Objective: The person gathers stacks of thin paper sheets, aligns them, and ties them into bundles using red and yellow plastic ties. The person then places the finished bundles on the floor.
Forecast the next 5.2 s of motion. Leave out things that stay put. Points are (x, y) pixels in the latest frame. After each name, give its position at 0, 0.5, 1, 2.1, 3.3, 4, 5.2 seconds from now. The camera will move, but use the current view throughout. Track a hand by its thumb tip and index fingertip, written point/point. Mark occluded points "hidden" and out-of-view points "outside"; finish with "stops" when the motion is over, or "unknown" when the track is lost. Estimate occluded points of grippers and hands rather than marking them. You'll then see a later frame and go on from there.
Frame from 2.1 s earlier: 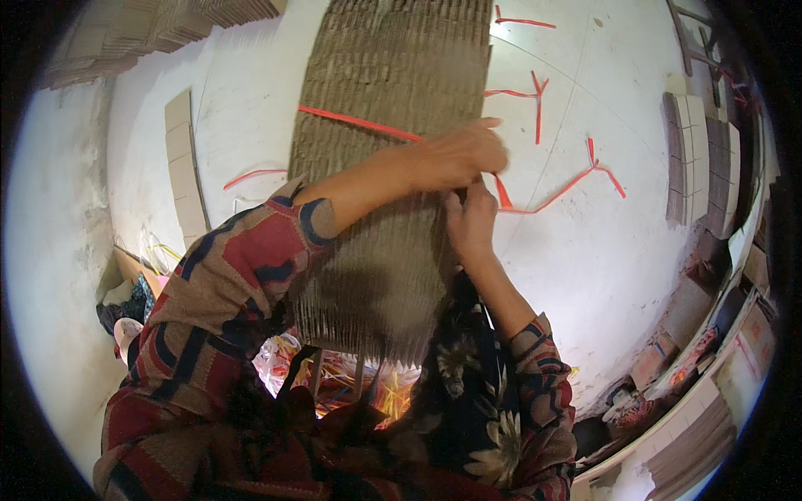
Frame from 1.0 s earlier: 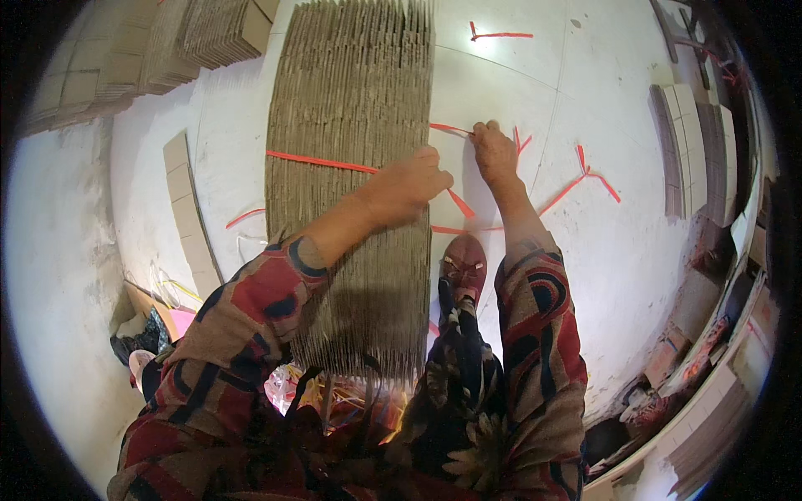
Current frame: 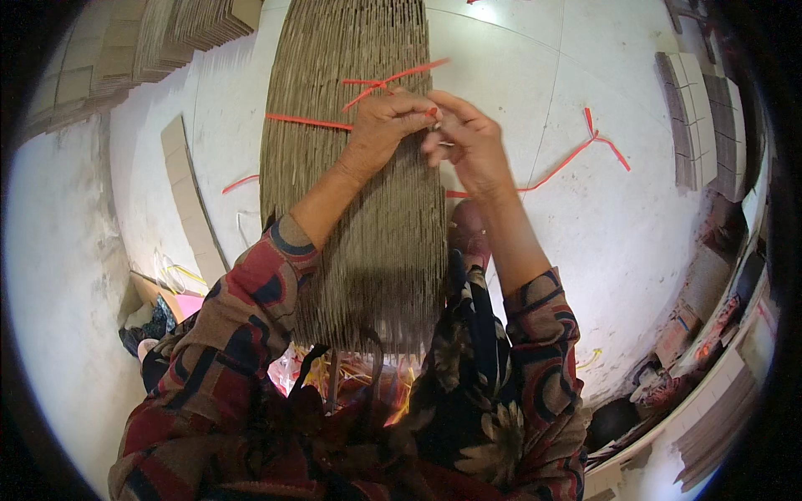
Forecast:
red plastic tie: (345, 127) (327, 132) (406, 123) (373, 120) (364, 117) (372, 116) (414, 120)
left hand: (428, 118)/(434, 113) (408, 110)/(401, 110) (411, 104)/(409, 122) (384, 97)/(366, 120) (366, 80)/(360, 107) (450, 72)/(466, 55) (414, 109)/(424, 95)
right hand: (448, 115)/(434, 97) (419, 128)/(421, 125) (415, 131)/(421, 124) (444, 97)/(457, 115) (426, 87)/(434, 109) (434, 110)/(426, 110) (427, 108)/(427, 102)

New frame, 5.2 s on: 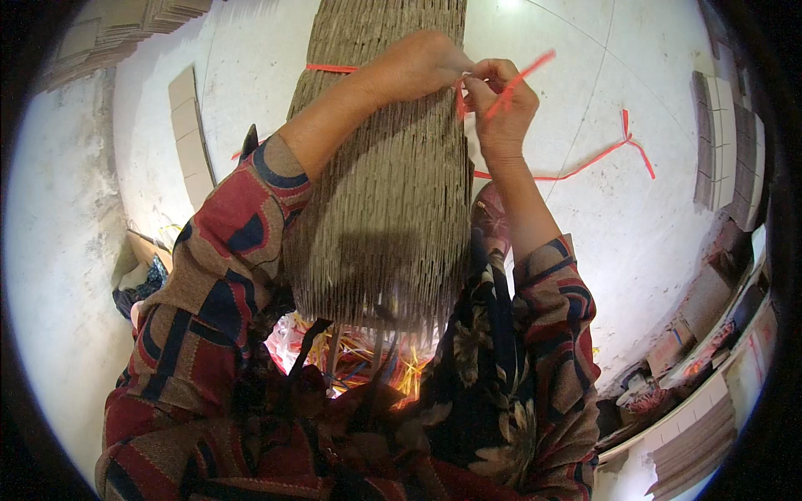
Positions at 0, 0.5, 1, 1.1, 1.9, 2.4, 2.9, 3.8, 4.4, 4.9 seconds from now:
stack of brown cardboard sheets: (382, 144) (382, 144) (382, 144) (382, 144) (382, 144) (388, 118) (375, 101) (374, 110) (388, 120) (388, 120)
red plastic tie: (461, 90) (461, 95) (464, 84) (466, 82) (430, 74) (381, 8) stops
red plastic tie: (564, 177) (564, 177) (564, 177) (564, 177) (564, 177) (564, 177) (564, 177) (308, 129) (353, 149) (484, 184)
left hand: (458, 79)/(469, 67) (456, 74)/(458, 74) (458, 72)/(454, 65) (461, 73)/(457, 63) (400, 76)/(414, 27) (322, 157)/(320, 104) (288, 142)/(287, 114) (261, 161)/(270, 164) (370, 224)/(372, 214) (464, 171)/(459, 164)
right hand: (472, 80)/(473, 74) (469, 78)/(470, 78) (516, 70)/(491, 83) (526, 71)/(496, 86) (526, 108)/(509, 97) (437, 146)/(472, 104) (330, 197)/(310, 161) (327, 190)/(315, 164) (444, 153)/(457, 122) (507, 143)/(512, 121)

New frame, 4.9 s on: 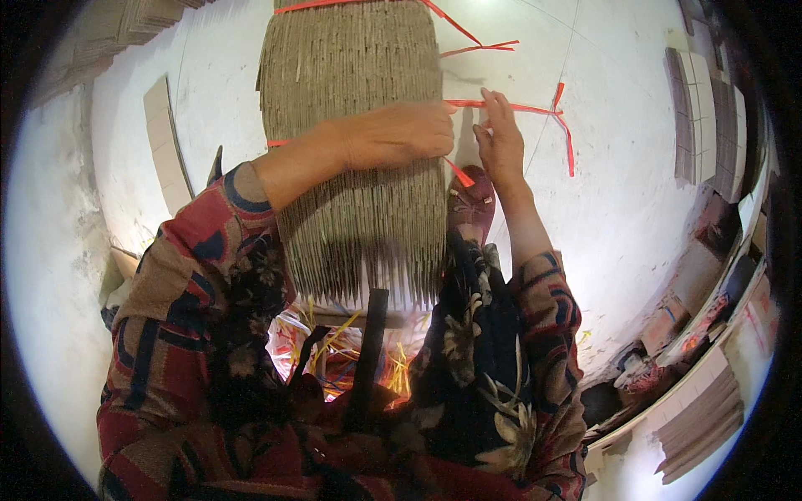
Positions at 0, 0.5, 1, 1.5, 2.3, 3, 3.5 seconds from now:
red plastic tie: (457, 172) (436, 169) (426, 125) (326, 132) (406, 121) (410, 132) (415, 139)
left hand: (434, 156)/(428, 150) (418, 155)/(420, 147) (428, 146)/(449, 135) (419, 103)/(418, 94) (388, 131)/(379, 126) (387, 126)/(375, 130) (387, 131)/(366, 134)
right hand: (478, 129)/(481, 106) (489, 134)/(494, 137) (487, 102)/(463, 127) (438, 136)/(421, 117) (461, 125)/(459, 136) (449, 96)/(457, 118) (462, 106)/(451, 127)

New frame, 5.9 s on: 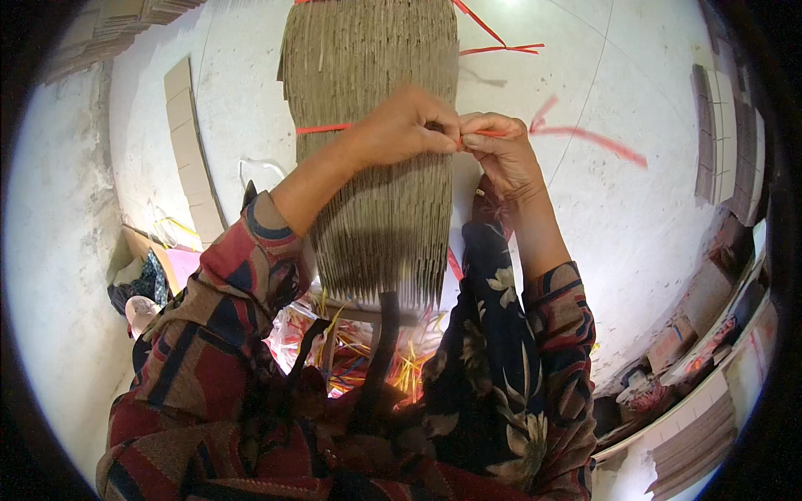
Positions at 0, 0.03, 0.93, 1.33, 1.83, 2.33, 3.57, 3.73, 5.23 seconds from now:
red plastic tie: (479, 23) (479, 23) (479, 23) (479, 23) (479, 23) (479, 23) (368, 1) (361, 0) (383, 1)
red plastic tie: (459, 140) (458, 143) (455, 125) (432, 124) (384, 127) (378, 131) (378, 139) stops
left hand: (457, 144)/(448, 144) (459, 146)/(451, 144) (450, 116)/(446, 118) (412, 123)/(414, 106) (359, 137)/(357, 127) (353, 141)/(363, 128) (357, 5)/outside stops
right hand: (468, 131)/(462, 126) (468, 132)/(464, 127) (489, 108)/(480, 109) (492, 103)/(495, 133) (409, 113)/(409, 109) (390, 138)/(395, 128) outside (386, 10)/outside (483, 51)/(484, 53)

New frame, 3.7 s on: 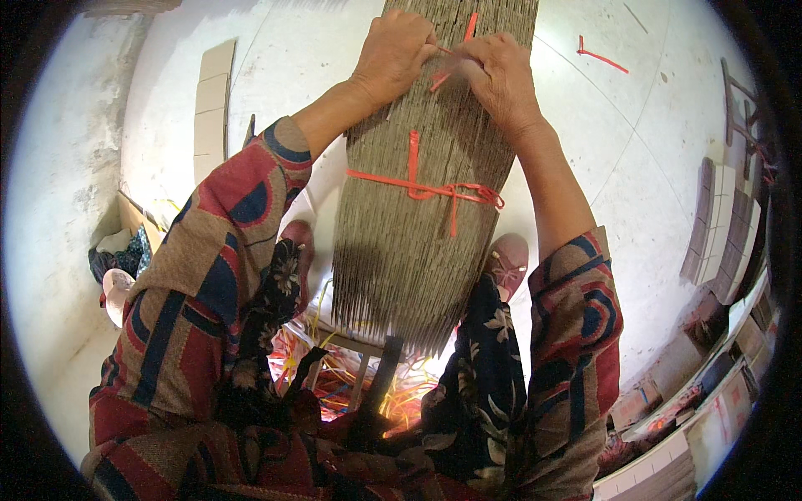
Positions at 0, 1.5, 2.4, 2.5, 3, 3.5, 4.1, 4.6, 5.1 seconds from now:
stack of brown cardboard sheets: (434, 140) (434, 140) (434, 140) (434, 140) (434, 140) (434, 140) (454, 136) (582, 19) hidden
red plastic tie: (449, 53) (470, 60) (459, 56) (458, 56) (451, 50) (454, 53) (492, 56) (676, 20) hidden
red plastic tie: (424, 189) (424, 189) (424, 189) (424, 189) (424, 189) (424, 189) (446, 188) (472, 166) hidden
left hand: (436, 49)/(430, 41) (433, 49)/(427, 41) (434, 51)/(427, 43) (437, 53)/(430, 45) (435, 49)/(428, 44) (432, 54)/(430, 41) (369, 82)/(395, 95) outside unknown
right hand: (462, 66)/(462, 55) (538, 132)/(536, 132) (480, 44)/(481, 39) (481, 42)/(482, 37) (473, 54)/(469, 50) (473, 58)/(464, 44) (525, 130)/(513, 135) (637, 133)/(592, 104) unknown

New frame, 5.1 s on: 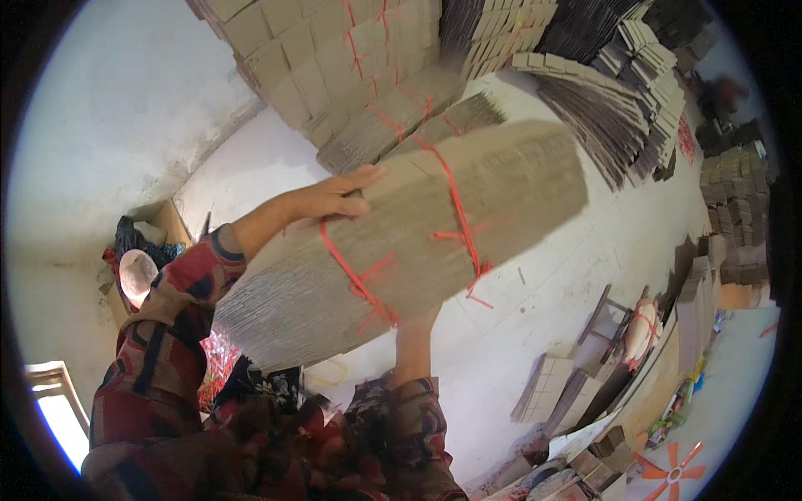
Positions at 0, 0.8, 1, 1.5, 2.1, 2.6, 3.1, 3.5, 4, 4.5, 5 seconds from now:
stack of brown cardboard sheets: (407, 238) (396, 135) (394, 124) (405, 115) (405, 115) (405, 115) (405, 115) hidden hidden hidden hidden
red plastic tie: (461, 219) (422, 105) (422, 94) (429, 95) (429, 95) (429, 95) hidden hidden hidden hidden hidden
red plastic tie: (357, 282) (375, 137) (382, 127) (396, 122) (396, 122) (396, 122) hidden hidden hidden hidden hidden
left hand: (366, 207)/(382, 172) (375, 115)/(370, 97) (378, 103)/(371, 84) (331, 179)/(340, 152) (302, 173)/(317, 166) (369, 226)/(387, 230) (425, 353)/(433, 356) (467, 391)/(470, 394) (394, 410)/(400, 412) (312, 425)/(318, 425) (354, 429)/(361, 426)
right hand: (442, 273)/(425, 253) (430, 141)/(417, 144) (431, 124)/(418, 128) (413, 239)/(413, 239) (303, 361)/(300, 361) (267, 354)/(272, 352) (283, 395)/(285, 386) (297, 372)/(300, 368) (255, 364)/(260, 360) (227, 427)/(227, 428) (250, 448)/(249, 446)

